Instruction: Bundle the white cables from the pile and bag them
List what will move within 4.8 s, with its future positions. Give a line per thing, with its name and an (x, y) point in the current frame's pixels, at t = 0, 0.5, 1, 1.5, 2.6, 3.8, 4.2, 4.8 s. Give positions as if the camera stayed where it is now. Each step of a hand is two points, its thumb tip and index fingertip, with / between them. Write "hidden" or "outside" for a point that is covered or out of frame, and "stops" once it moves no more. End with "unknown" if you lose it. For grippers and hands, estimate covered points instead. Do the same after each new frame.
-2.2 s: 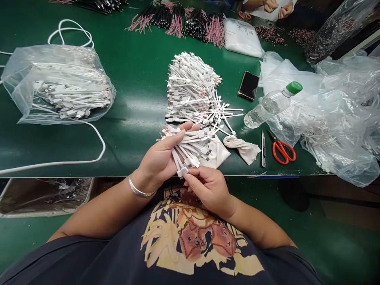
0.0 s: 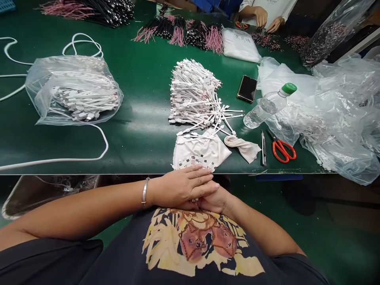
bundle of white cables: (195, 164) (195, 166) (197, 165) (193, 176) stops
left hand: (201, 210)/(218, 187) (201, 212)/(223, 189) (196, 206)/(215, 187) (184, 181)/(181, 195) (182, 178)/(183, 189) (183, 178)/(185, 188) (189, 178)/(184, 190) (192, 178)/(191, 191)

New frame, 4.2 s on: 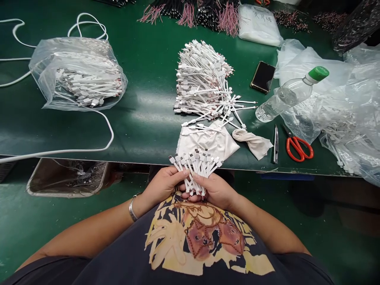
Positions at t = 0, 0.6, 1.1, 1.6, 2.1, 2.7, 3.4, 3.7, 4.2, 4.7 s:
left hand: (192, 171)/(186, 182) (195, 171)/(194, 184) (193, 171)/(197, 179) (191, 172)/(194, 176) (197, 171)/(200, 177) (195, 170)/(198, 173) (196, 171)/(200, 172) (202, 172)/(203, 178) (195, 174)/(198, 169) (194, 174)/(198, 168)
right hand: (192, 175)/(182, 175) (198, 174)/(187, 177) (196, 178)/(188, 174) (198, 177)/(191, 173) (199, 176)/(193, 171) (199, 177)/(193, 170) (203, 172)/(191, 176) (203, 173)/(189, 177) (195, 177)/(183, 174) (192, 181)/(187, 184)

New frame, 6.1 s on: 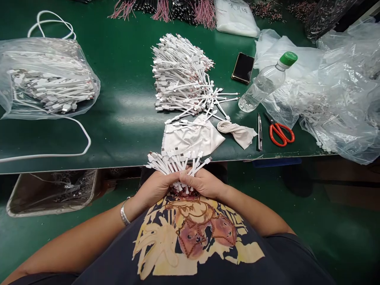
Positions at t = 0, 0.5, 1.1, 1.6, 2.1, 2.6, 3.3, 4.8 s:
bundle of white cables: (179, 166) (173, 165) (175, 166) (174, 168) (172, 168) (171, 167) (166, 169) (155, 171)
left hand: (186, 171)/(191, 161) (181, 170)/(187, 161) (182, 168)/(186, 166) (179, 168)/(184, 168) (180, 170)/(184, 168) (178, 171)/(183, 166) (159, 162)/(176, 163) (160, 180)/(172, 176)
right hand: (182, 176)/(173, 180) (175, 182)/(165, 176) (186, 168)/(178, 180) (183, 168)/(177, 183) (180, 170)/(175, 182) (181, 170)/(173, 180) (177, 169)/(170, 180) (158, 189)/(158, 192)

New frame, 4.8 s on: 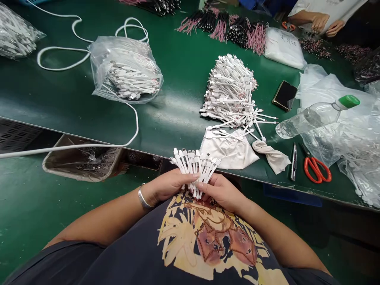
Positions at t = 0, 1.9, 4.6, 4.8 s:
bundle of white cables: (195, 168) (140, 117) (133, 72) (135, 77)
left hand: (201, 177)/(208, 176) (102, 85)/(70, 58) (137, 45)/(130, 31) (133, 53)/(125, 49)
right hand: (197, 185)/(192, 187) (138, 115)/(132, 114) (268, 163)/(266, 156) (270, 164)/(270, 157)

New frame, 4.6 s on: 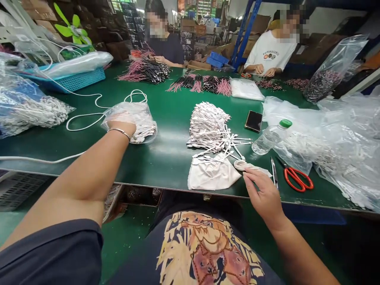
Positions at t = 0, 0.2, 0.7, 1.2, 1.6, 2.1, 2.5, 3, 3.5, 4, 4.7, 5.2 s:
small bunch of white cables: hidden hidden (214, 154) (219, 153) (218, 154) (214, 151) (215, 147) (213, 148) (205, 147) (203, 143) (203, 146) (196, 133)
left hand: (139, 110)/(136, 103) (137, 114)/(132, 112) (174, 146)/(171, 147) (210, 156)/(213, 155) (207, 154)/(211, 155) (209, 150)/(207, 154) (212, 146)/(213, 149) (208, 141)/(208, 145) (211, 143)/(212, 142) (209, 141)/(209, 143) (209, 143)/(210, 144) (201, 132)/(197, 135)
right hand: (246, 180)/(242, 173) (250, 180)/(247, 174) (236, 179)/(230, 172) (231, 157)/(229, 159) (235, 160)/(233, 161) (224, 168)/(220, 168) (221, 148)/(221, 144) (225, 145)/(225, 147) (211, 148)/(207, 143) (228, 136)/(234, 139) (230, 137)/(235, 136) (212, 141)/(216, 139)

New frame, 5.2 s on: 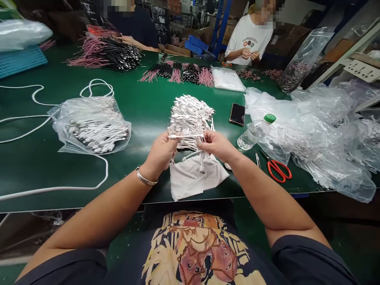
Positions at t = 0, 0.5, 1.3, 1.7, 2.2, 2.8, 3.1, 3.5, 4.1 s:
small bunch of white cables: (177, 137) (156, 121) (182, 148) (179, 141) (183, 138) (182, 136) (192, 146) (188, 152) (176, 142)
left hand: (183, 135)/(178, 138) (168, 125)/(165, 125) (184, 154)/(182, 153) (180, 144)/(176, 150) (183, 142)/(184, 138) (176, 137)/(173, 143) (192, 145)/(192, 151) (193, 142)/(196, 138) (178, 132)/(181, 132)
right hand: (197, 145)/(201, 142) (192, 149)/(195, 145) (193, 151)/(195, 148) (195, 150)/(198, 147) (194, 152)/(196, 148) (193, 153)/(193, 149) (194, 148)/(193, 144) (191, 149)/(183, 141) (194, 173)/(195, 167)

